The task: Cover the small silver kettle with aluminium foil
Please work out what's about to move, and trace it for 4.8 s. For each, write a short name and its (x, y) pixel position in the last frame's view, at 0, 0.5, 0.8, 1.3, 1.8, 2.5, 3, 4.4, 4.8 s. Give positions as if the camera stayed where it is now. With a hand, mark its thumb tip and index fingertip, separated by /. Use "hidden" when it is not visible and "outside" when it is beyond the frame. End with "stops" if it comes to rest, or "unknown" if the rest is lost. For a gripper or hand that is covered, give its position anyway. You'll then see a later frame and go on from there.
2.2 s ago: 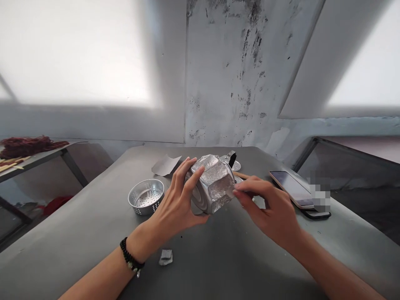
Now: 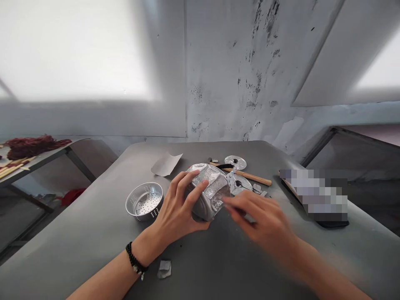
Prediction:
small folded silver-grey piece: (224, 201) (225, 200) (230, 194) (223, 210) (219, 216) (226, 201) (231, 195) (230, 195) (218, 211)
left hand: (206, 212)/(208, 184) (205, 211)/(214, 187) (205, 209)/(212, 184) (206, 208)/(215, 188) (207, 208)/(214, 190) (208, 207)/(214, 189) stops
right hand: (231, 208)/(224, 206) (232, 207)/(228, 210) (234, 205)/(229, 209) (231, 208)/(229, 214) (229, 211)/(228, 218) (229, 208)/(230, 215) (231, 205)/(231, 212) (232, 205)/(232, 210) (229, 209)/(228, 213)

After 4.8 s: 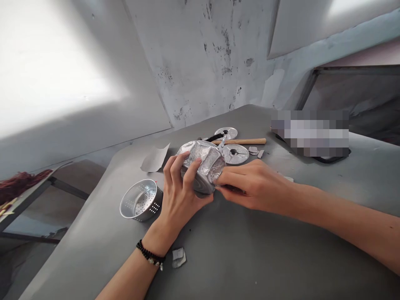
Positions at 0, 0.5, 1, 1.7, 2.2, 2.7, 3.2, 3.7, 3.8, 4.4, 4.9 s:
small folded silver-grey piece: (215, 184) (220, 171) (224, 159) (211, 182) (217, 175) (221, 160) (217, 169) (223, 159) (216, 178) (216, 167) (218, 172)
left hand: (205, 184)/(202, 160) (206, 184)/(202, 160) (205, 183)/(202, 159) (203, 184)/(199, 160) (205, 184)/(201, 161) (206, 184)/(202, 161) (205, 184)/(200, 161) (206, 186)/(202, 162) (206, 186)/(201, 162) (209, 188)/(183, 155) (209, 190)/(193, 159)
right hand: (224, 178)/(226, 183) (226, 176)/(228, 181) (227, 170)/(228, 176) (221, 175)/(220, 180) (223, 174)/(221, 178) (223, 169)/(224, 177) (223, 169)/(224, 177) (225, 167)/(227, 173) (221, 176)/(226, 183) (223, 171)/(219, 173) (223, 175)/(222, 182)

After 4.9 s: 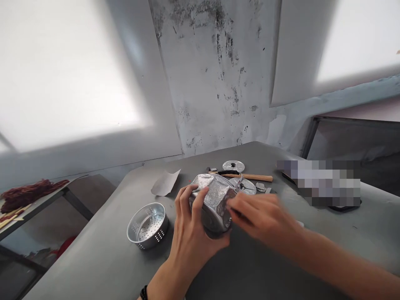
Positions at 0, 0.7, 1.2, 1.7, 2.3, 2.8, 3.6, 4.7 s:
small folded silver-grey piece: (227, 205) (230, 194) (220, 222) (224, 216) (223, 213) (230, 203) (222, 219) (225, 221)
right hand: (232, 209)/(231, 216) (233, 205)/(232, 212) (229, 217)/(226, 223) (229, 214)/(228, 221) (229, 214)/(231, 223) (231, 211)/(233, 221) (232, 216)/(231, 225) (231, 216)/(228, 222)

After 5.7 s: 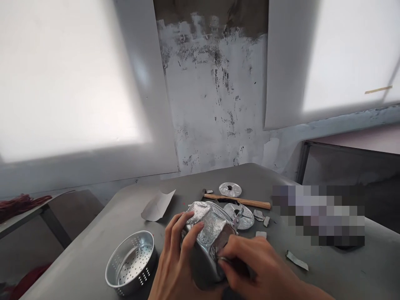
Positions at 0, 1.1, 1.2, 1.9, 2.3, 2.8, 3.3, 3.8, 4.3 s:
small folded silver-grey piece: (220, 258) (234, 235) (235, 228) (225, 258) (221, 269) (223, 260) (224, 256) (220, 268) (232, 243)
left hand: (210, 266)/(202, 225) (213, 263)/(199, 225) (216, 268)/(200, 226) (212, 268)/(202, 224) (211, 270)/(202, 225) (215, 272)/(204, 226) (214, 275)/(201, 226) (213, 273)/(201, 225) (218, 276)/(203, 224)
right hand: (229, 256)/(230, 268) (239, 234)/(239, 244) (237, 234)/(237, 246) (236, 255)/(229, 262) (233, 262)/(224, 272) (232, 260)/(228, 267) (232, 257)/(229, 266) (231, 270)/(225, 274) (237, 247)/(233, 253)

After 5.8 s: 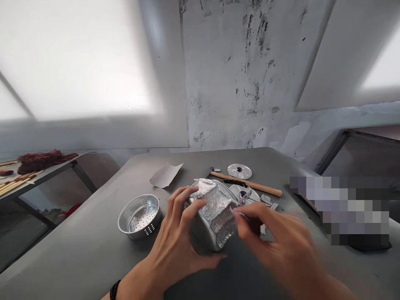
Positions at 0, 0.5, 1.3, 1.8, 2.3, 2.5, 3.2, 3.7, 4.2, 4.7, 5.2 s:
small folded silver-grey piece: (235, 212) (217, 239) (217, 236) (230, 216) (233, 214) (219, 237) (232, 217) (220, 237) (230, 219) (234, 219) (227, 221)
left hand: (216, 248)/(206, 204) (214, 246)/(207, 205) (212, 241)/(207, 203) (213, 241)/(207, 202) (212, 238)/(208, 201) (211, 237)/(208, 202) (214, 240)/(209, 201) (214, 241)/(208, 201) (216, 245)/(208, 201) (217, 244)/(207, 201) (218, 242)/(208, 199)
right hand: (234, 225)/(232, 231) (231, 232)/(227, 238) (231, 232)/(229, 240) (234, 226)/(233, 235) (232, 225)/(230, 235) (231, 229)/(230, 239) (234, 226)/(232, 235) (232, 227)/(232, 239) (233, 225)/(233, 236) (235, 225)/(235, 235) (232, 223)/(232, 232)

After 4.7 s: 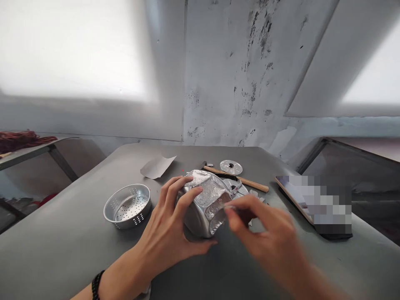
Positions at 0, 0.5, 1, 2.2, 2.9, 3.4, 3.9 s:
small folded silver-grey piece: (227, 208) (220, 209) (225, 205) (236, 195) (230, 195) (237, 192) (222, 200)
left hand: (207, 232)/(202, 189) (208, 230)/(203, 188) (208, 230)/(203, 187) (210, 231)/(204, 188) (212, 230)/(205, 188) (203, 228)/(198, 180) (215, 241)/(197, 177)
right hand: (228, 213)/(227, 222) (225, 212)/(224, 219) (226, 209)/(226, 217) (235, 199)/(235, 206) (229, 204)/(229, 212) (239, 196)/(238, 202) (225, 205)/(223, 210)

